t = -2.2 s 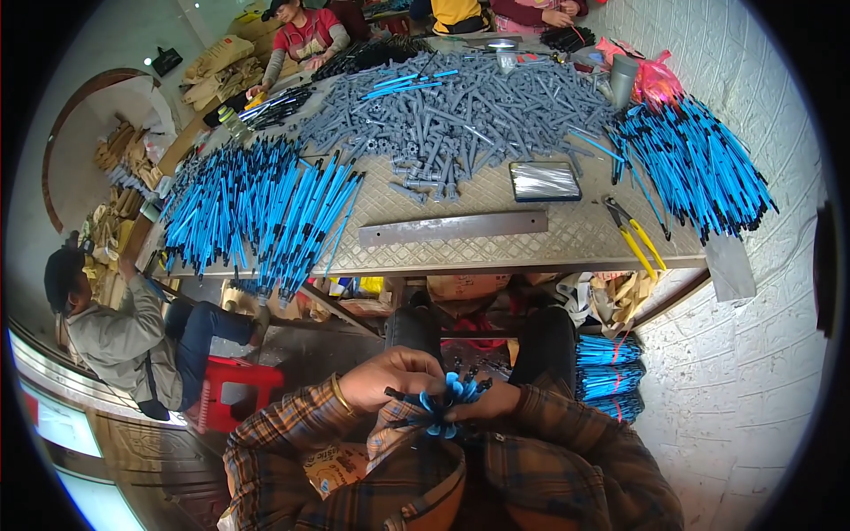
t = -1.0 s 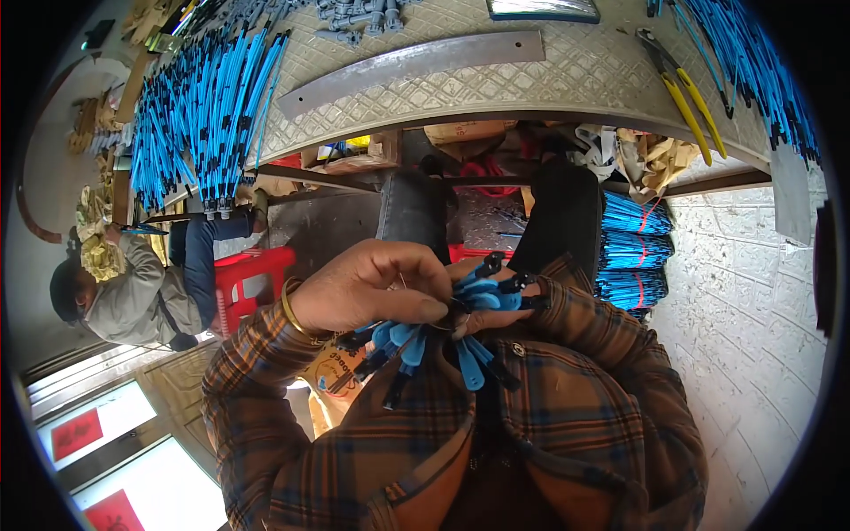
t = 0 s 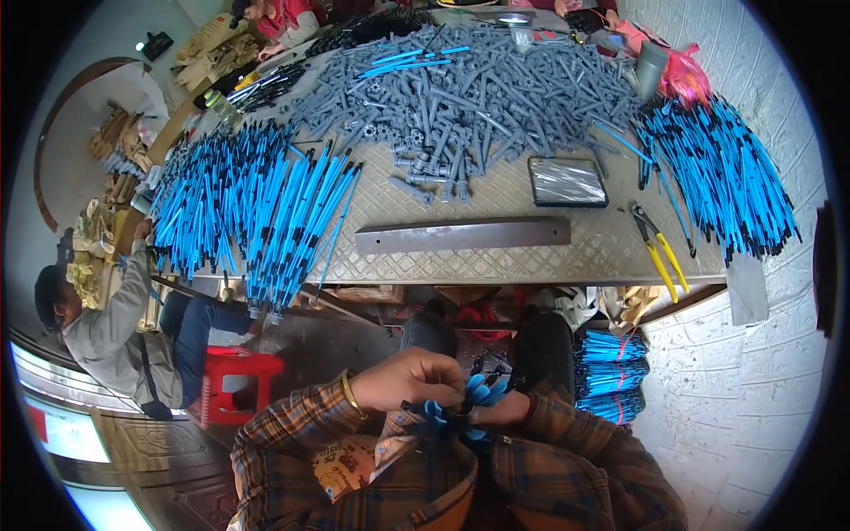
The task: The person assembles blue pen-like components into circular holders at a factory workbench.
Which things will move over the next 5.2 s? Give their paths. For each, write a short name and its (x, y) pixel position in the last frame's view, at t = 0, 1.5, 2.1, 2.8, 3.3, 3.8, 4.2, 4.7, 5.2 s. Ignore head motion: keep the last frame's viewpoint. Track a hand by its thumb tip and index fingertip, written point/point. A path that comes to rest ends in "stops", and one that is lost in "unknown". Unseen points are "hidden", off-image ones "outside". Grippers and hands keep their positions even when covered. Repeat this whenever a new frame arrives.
bundle of blue and black ribs: (461, 408) (452, 415) (467, 406) (461, 411) (443, 423) (440, 422) (438, 422) (444, 423) (450, 425)
grey plastic circular holder: (412, 190) (412, 190) (422, 230) (440, 324) (429, 384) (436, 410) (431, 411) (436, 415) (442, 417)
left hand: (457, 400)/(463, 397) (449, 399)/(453, 392) (433, 247)/(436, 240) (431, 323)/(441, 307) (422, 392)/(435, 375) (428, 410)/(443, 399) (426, 412)/(439, 402) (421, 426)/(436, 409) (431, 436)/(444, 405)
right hand: (463, 419)/(445, 405) (451, 428)/(440, 410) (471, 417)/(458, 409) (468, 416)/(454, 410) (444, 434)/(432, 418) (445, 431)/(432, 408) (441, 431)/(431, 408) (444, 434)/(431, 407) (450, 430)/(437, 406)

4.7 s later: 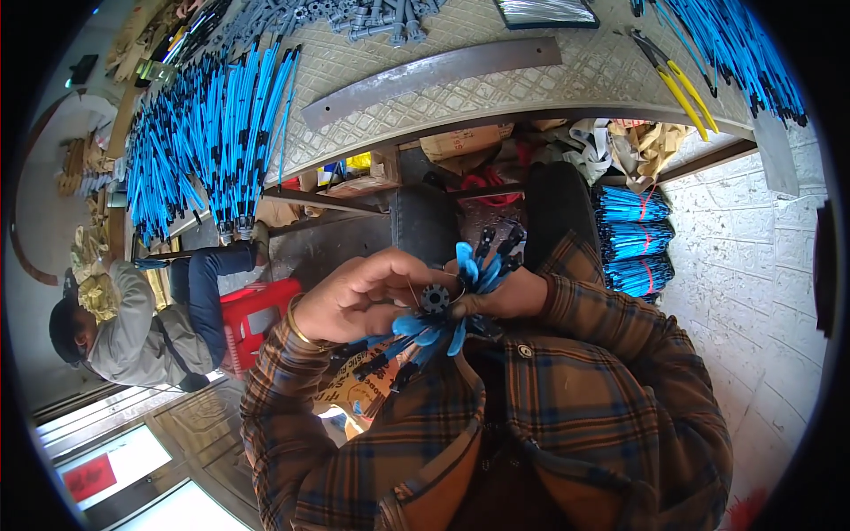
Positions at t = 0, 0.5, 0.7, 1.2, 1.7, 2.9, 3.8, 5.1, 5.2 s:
bundle of blue and black ribs: (449, 308) (457, 309) (462, 305) (461, 309) (466, 317) (460, 341) (386, 199) (430, 252) (429, 253)
grey plastic circular holder: (434, 299) (444, 299) (443, 290) (444, 298) (453, 310) (461, 331) (391, 209) (422, 269) (420, 271)
left hand: (418, 316)/(432, 292) (435, 328)/(441, 284) (447, 318)/(442, 281) (443, 319)/(438, 290) (449, 336)/(445, 303) (449, 335)/(478, 187) (416, 222)/(392, 194) (435, 288)/(427, 238) (437, 291)/(424, 238)
right hand: (453, 321)/(434, 289) (459, 315)/(440, 287) (458, 312)/(441, 286) (468, 302)/(438, 275) (469, 317)/(438, 279) (474, 327)/(439, 298) (419, 229)/(423, 204) (453, 283)/(459, 257) (451, 284)/(458, 260)

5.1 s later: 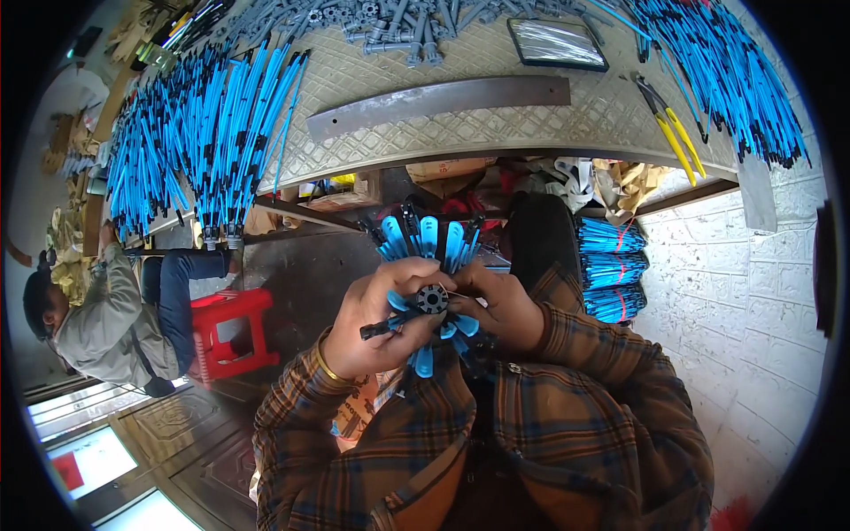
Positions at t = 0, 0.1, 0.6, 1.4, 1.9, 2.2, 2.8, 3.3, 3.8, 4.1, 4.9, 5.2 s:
bundle of blue and black ribs: (429, 279) (428, 280) (431, 279) (454, 289) (453, 307) (450, 308) (447, 304) (446, 292) (414, 270) (416, 265) (415, 258) (411, 255)
grey plastic circular holder: (432, 299) (429, 300) (429, 296) (455, 303) (458, 317) (453, 317) (450, 314) (450, 304) (415, 285) (423, 285) (417, 278) (413, 275)
yellow-handled pliers: (667, 122) (667, 122) (667, 122) (667, 122) (667, 122) (667, 122) (667, 122) (667, 122) (667, 122) (662, 112) (514, 236) (508, 233)
left hand: (433, 315)/(433, 266) (436, 318)/(430, 266) (448, 304)/(430, 260) (467, 316)/(454, 252) (458, 343)/(441, 301) (466, 340)/(455, 298) (469, 332)/(460, 299) (463, 335)/(460, 299) (440, 310)/(441, 282) (454, 297)/(457, 279) (459, 301)/(462, 248) (454, 302)/(457, 245)
right hand: (447, 310)/(454, 285) (446, 311)/(453, 287) (461, 303)/(457, 275) (486, 310)/(484, 300) (483, 321)/(490, 311) (476, 319)/(482, 311) (473, 315)/(479, 309) (481, 310)/(485, 307) (609, 170)/(616, 163) (671, 131)/(679, 126) (539, 237)/(531, 220) (534, 231)/(527, 218)

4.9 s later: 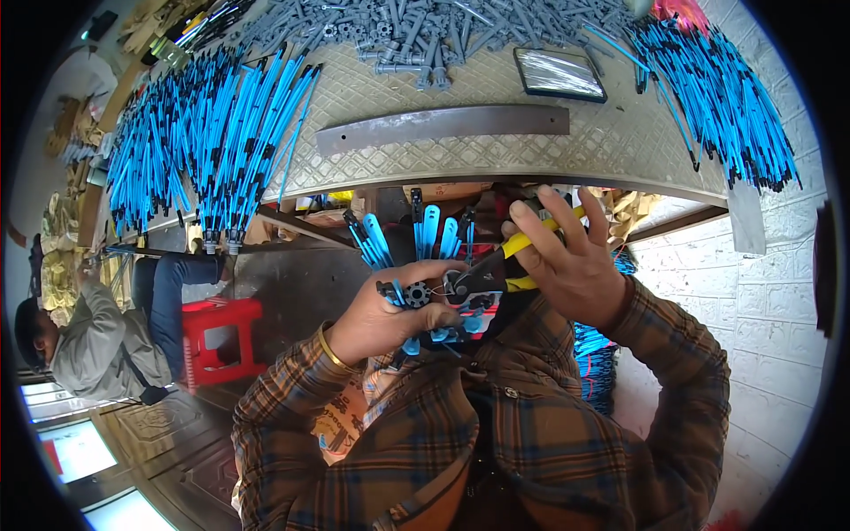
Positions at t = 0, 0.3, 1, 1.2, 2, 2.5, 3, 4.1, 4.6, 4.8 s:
bundle of blue and black ribs: (416, 276) (412, 273) (413, 273) (412, 273) (411, 283) (429, 295) (444, 276) (460, 275) (448, 274) (442, 277)
grey plastic circular holder: (417, 295) (412, 292) (415, 293) (414, 292) (414, 302) (428, 313) (443, 288) (466, 276) (464, 272) (460, 269)
yellow-handled pliers: (511, 259) (505, 255) (500, 252) (495, 250) (489, 282) (506, 349) (529, 320) (543, 322) (540, 332) (531, 327)
left hand: (457, 319)/(462, 268) (451, 320)/(457, 265) (456, 308)/(454, 286) (458, 307)/(455, 290) (453, 324)/(460, 276) (457, 345)/(477, 295) (470, 321)/(482, 289) (477, 308)/(489, 285) (479, 303)/(491, 279) (482, 302)/(493, 277)
right hand: (535, 260)/(528, 244) (531, 254)/(525, 242) (529, 244)/(517, 225) (525, 240)/(513, 222) (529, 281)/(518, 264) (522, 338)/(511, 370) (549, 342)/(511, 327) (550, 344)/(528, 322) (560, 341)/(538, 301) (557, 331)/(543, 287)

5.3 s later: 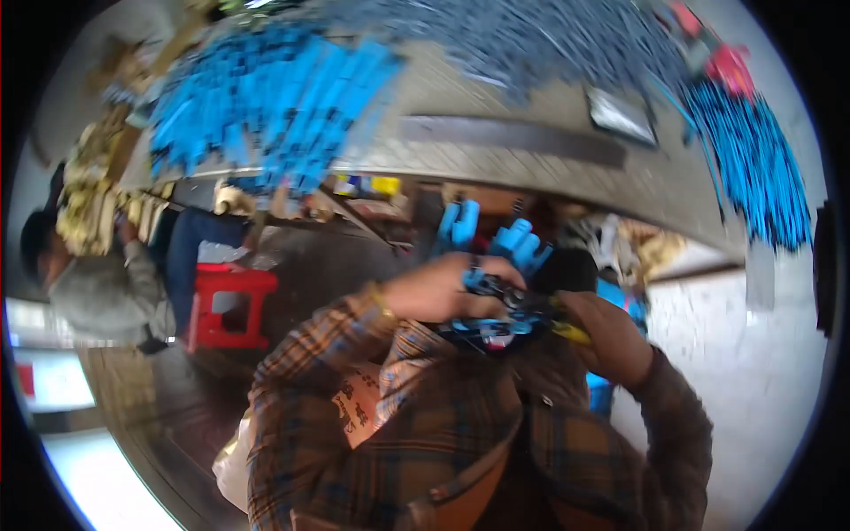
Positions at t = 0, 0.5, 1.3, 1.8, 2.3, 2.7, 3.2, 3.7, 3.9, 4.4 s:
bundle of blue and black ribs: (489, 276) (495, 297) (496, 300) (498, 297) (498, 306) (502, 303) (507, 287) (493, 248) (586, 247) (454, 106)
grey plastic circular holder: (491, 285) (497, 309) (498, 314) (499, 310) (498, 318) (507, 317) (516, 304) (497, 270) (447, 274) (326, 284)
yellow-handled pliers: (558, 323) (554, 343) (563, 346) (553, 343) (550, 356) (579, 337) (579, 323) (710, 206) stops
left hand: (503, 315)/(521, 290) (505, 348)/(528, 313) (504, 348)/(537, 315) (504, 346)/(542, 314) (501, 362)/(535, 327) (513, 356)/(538, 321) (518, 325)/(541, 286) (519, 297)/(543, 265) (579, 312)/(621, 271) (233, 202)/(236, 184)
right hand: (567, 340)/(565, 297) (555, 380)/(535, 348) (575, 361)/(563, 374) (558, 357)/(556, 369) (552, 369)/(528, 374) (583, 364)/(568, 346) (580, 346)/(585, 323) (660, 244)/(670, 216) (567, 291)/(558, 248) (444, 166)/(433, 155)

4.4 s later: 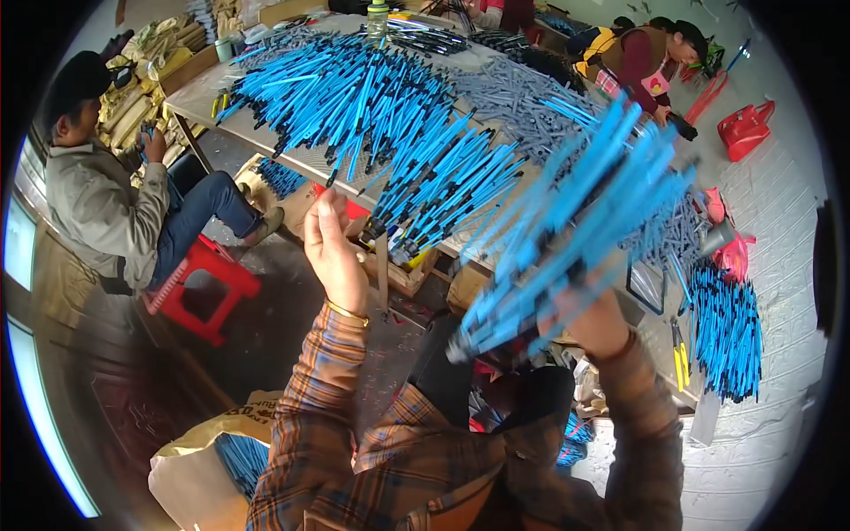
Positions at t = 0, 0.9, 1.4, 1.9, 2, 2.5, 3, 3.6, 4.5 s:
bundle of blue and black ribs: (564, 239) (455, 186) stops
grey plastic circular holder: (461, 350) (508, 258) hidden hidden hidden hidden hidden hidden hidden
single blue rib with black joints: (692, 306) (692, 306) (686, 304) (705, 290) (705, 283) (637, 293) (637, 306) (585, 321) (556, 321)
left hand: (324, 212)/(329, 194) (412, 371)/(435, 386) (732, 432)/(686, 417) (711, 385)/(680, 390) (671, 319)/(653, 333) (640, 255)/(642, 251) (629, 267)/(627, 266) (514, 264)/(529, 291) (514, 316)/(518, 334)
right hand: (554, 285)/(539, 270) (527, 198)/(505, 223) (685, 349)/(689, 349) (697, 363)/(702, 359) (698, 368)/(702, 363) (649, 385)/(637, 379) (628, 374)/(628, 365) (713, 261)/(722, 271) (701, 263)/(701, 281)

